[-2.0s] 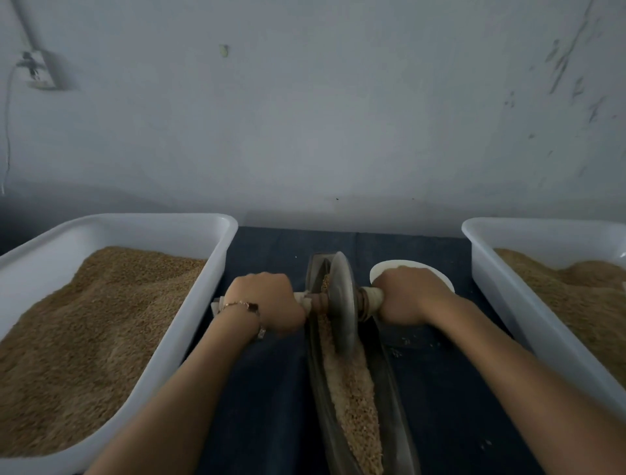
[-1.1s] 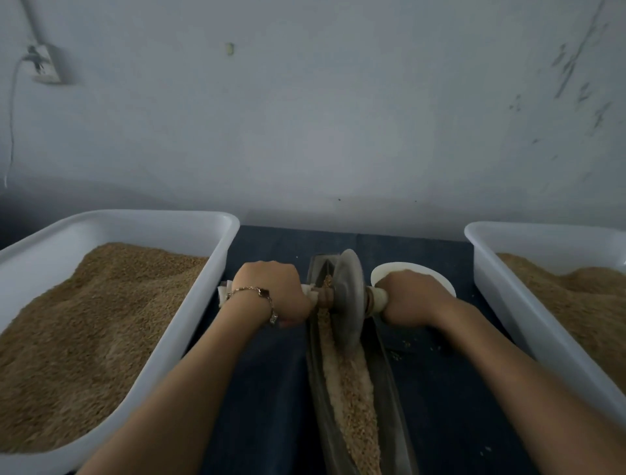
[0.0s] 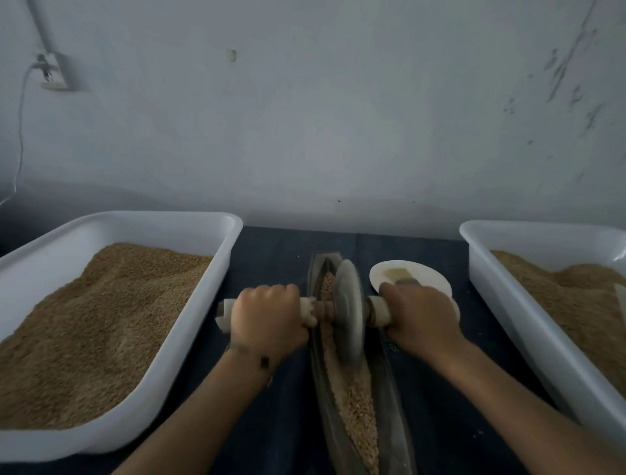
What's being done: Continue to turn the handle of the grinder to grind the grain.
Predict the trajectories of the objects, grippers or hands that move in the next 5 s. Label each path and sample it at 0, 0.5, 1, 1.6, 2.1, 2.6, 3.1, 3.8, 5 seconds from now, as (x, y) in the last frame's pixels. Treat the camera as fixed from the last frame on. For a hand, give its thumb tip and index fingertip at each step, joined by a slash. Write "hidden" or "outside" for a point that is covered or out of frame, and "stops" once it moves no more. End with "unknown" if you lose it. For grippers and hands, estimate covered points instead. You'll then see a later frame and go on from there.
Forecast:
metal grinding wheel with wooden axle handles: (348, 311) (344, 312) (351, 343) (341, 289) (358, 356) (344, 291) (348, 338) (360, 351) (361, 343)
left hand: (309, 312)/(292, 310) (305, 311)/(292, 311) (293, 336)/(287, 347) (307, 281)/(289, 291) (289, 369)/(287, 367) (291, 316)/(287, 309) (295, 353)/(286, 351) (298, 356)/(290, 357) (298, 337)/(290, 342)
right hand: (387, 316)/(389, 311) (386, 317)/(387, 308) (398, 332)/(397, 323) (370, 292)/(374, 293) (404, 350)/(403, 329) (378, 298)/(380, 299) (396, 341)/(394, 325) (396, 340)/(400, 327) (404, 355)/(407, 337)

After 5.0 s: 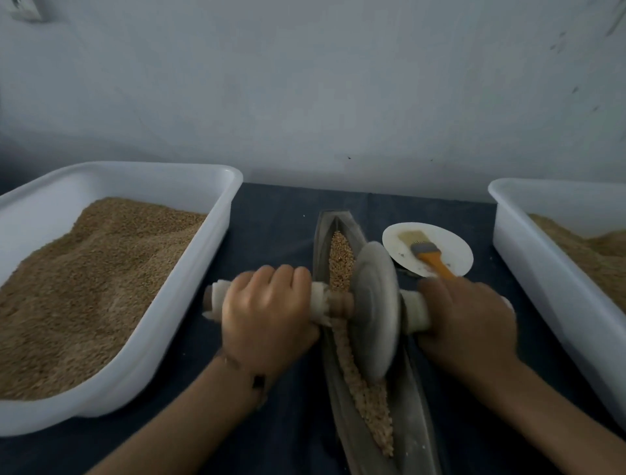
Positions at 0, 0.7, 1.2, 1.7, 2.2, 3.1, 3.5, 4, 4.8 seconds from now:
metal grinding wheel with wooden axle handles: (374, 309) (372, 317) (351, 248) (364, 303) (351, 247) (346, 250) (368, 315) (354, 248) (358, 255)
left hand: (303, 301)/(294, 308) (285, 302)/(291, 301) (310, 243)/(295, 250) (294, 302)/(288, 303) (304, 251)/(291, 259) (304, 254)/(290, 263) (282, 315)/(285, 327) (287, 275)/(284, 270) (307, 253)/(293, 256)
right hand: (420, 323)/(425, 305) (432, 307)/(426, 293) (387, 254)/(395, 258) (415, 302)/(418, 291) (397, 260)/(396, 258) (391, 254)/(393, 253) (418, 303)/(419, 288) (407, 274)/(403, 268) (401, 270)/(399, 268)

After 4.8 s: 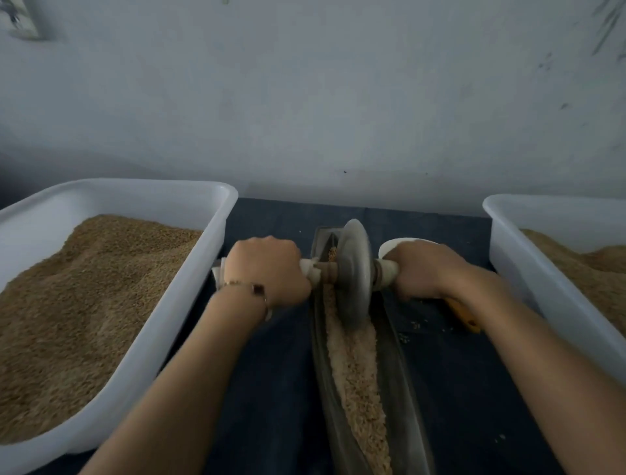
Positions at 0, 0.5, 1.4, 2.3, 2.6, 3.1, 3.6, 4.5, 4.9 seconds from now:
metal grinding wheel with wooden axle handles: (354, 273) (370, 347) (370, 340) (361, 294) (376, 359) (356, 320) (358, 303) (351, 285) (376, 358)
left hand: (303, 271)/(288, 275) (290, 373)/(293, 357) (278, 375)/(277, 352) (282, 301)/(279, 288) (265, 364)/(263, 358) (272, 336)/(264, 328) (269, 327)/(271, 312) (307, 285)/(301, 282) (287, 380)/(294, 369)
right hand: (398, 287)/(396, 285) (425, 360)/(418, 337) (451, 364)/(443, 336) (428, 301)/(426, 288) (476, 364)/(471, 351) (455, 327)/(448, 311) (431, 304)/(423, 288) (401, 286)/(406, 279) (434, 377)/(432, 336)

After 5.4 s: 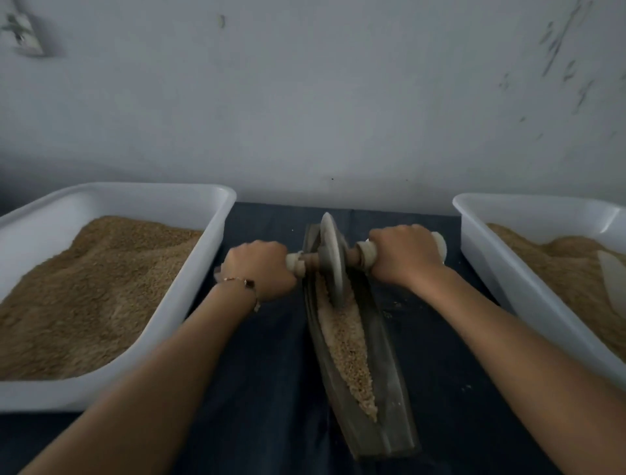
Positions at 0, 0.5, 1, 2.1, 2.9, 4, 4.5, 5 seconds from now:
metal grinding wheel with wooden axle handles: (333, 259) (355, 315) (347, 288) (368, 330) (362, 332) (347, 274) (360, 338) (337, 267)
left hand: (293, 269)/(284, 272) (287, 327)/(288, 316) (310, 289)/(302, 273) (309, 324)/(302, 311) (288, 388)/(282, 353) (293, 283)/(286, 277) (276, 375)/(272, 350) (297, 266)/(289, 261)
right hand: (365, 256)/(374, 249) (417, 343)/(408, 310) (396, 308)/(395, 288) (410, 334)/(408, 320) (436, 359)/(422, 327) (396, 280)/(396, 272) (450, 344)/(442, 313) (374, 264)/(374, 255)

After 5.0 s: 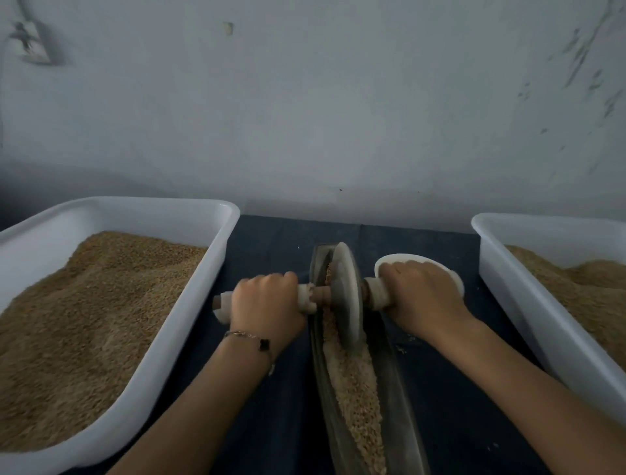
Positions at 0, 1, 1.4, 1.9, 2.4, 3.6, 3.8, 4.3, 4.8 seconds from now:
metal grinding wheel with wooden axle handles: (346, 295) (352, 302) (368, 362) (364, 341) (353, 301) (350, 291) (373, 359) (341, 276) (385, 386)
left hand: (303, 293)/(294, 288) (291, 303)/(284, 296) (273, 395)/(270, 373) (279, 359)/(278, 340) (280, 318)/(275, 308) (286, 288)/(274, 283) (264, 386)/(263, 369) (282, 277)/(271, 277) (259, 429)/(263, 397)
right hand: (386, 291)/(386, 282) (409, 307)/(408, 298) (450, 381)/(445, 360) (431, 354)/(426, 335) (405, 303)/(404, 298) (409, 286)/(408, 280) (454, 382)/(450, 352) (408, 278)/(407, 269) (445, 388)/(449, 373)

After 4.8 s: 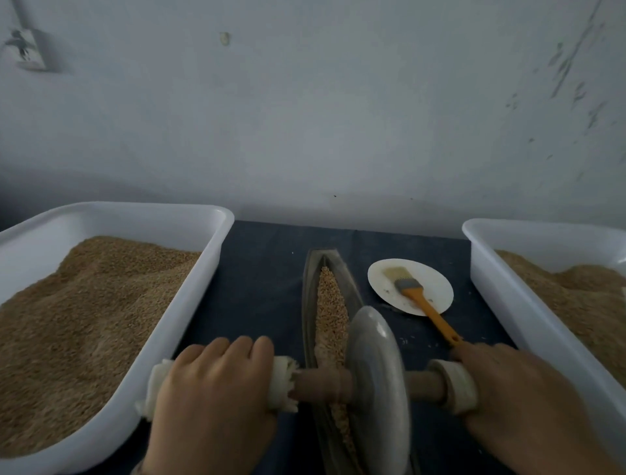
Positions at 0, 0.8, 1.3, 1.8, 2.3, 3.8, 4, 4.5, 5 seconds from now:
metal grinding wheel with wooden axle handles: (378, 390) (353, 357) (345, 297) (358, 383) (349, 311) (380, 397) (381, 401) (352, 313) (359, 345)
left hand: (252, 434)/(256, 401) (281, 394)/(267, 365) (293, 295)/(279, 299) (294, 400)/(267, 384) (284, 326)/(275, 324) (267, 362)/(265, 362) (260, 374)/(265, 372) (293, 332)/(273, 329) (289, 341)/(274, 341)
right hand: (437, 391)/(441, 376) (426, 348)/(414, 330) (397, 308)/(392, 306) (450, 398)/(432, 366) (401, 319)/(393, 313) (439, 373)/(450, 358) (444, 377)/(457, 360) (406, 336)/(407, 332) (410, 359)/(419, 347)

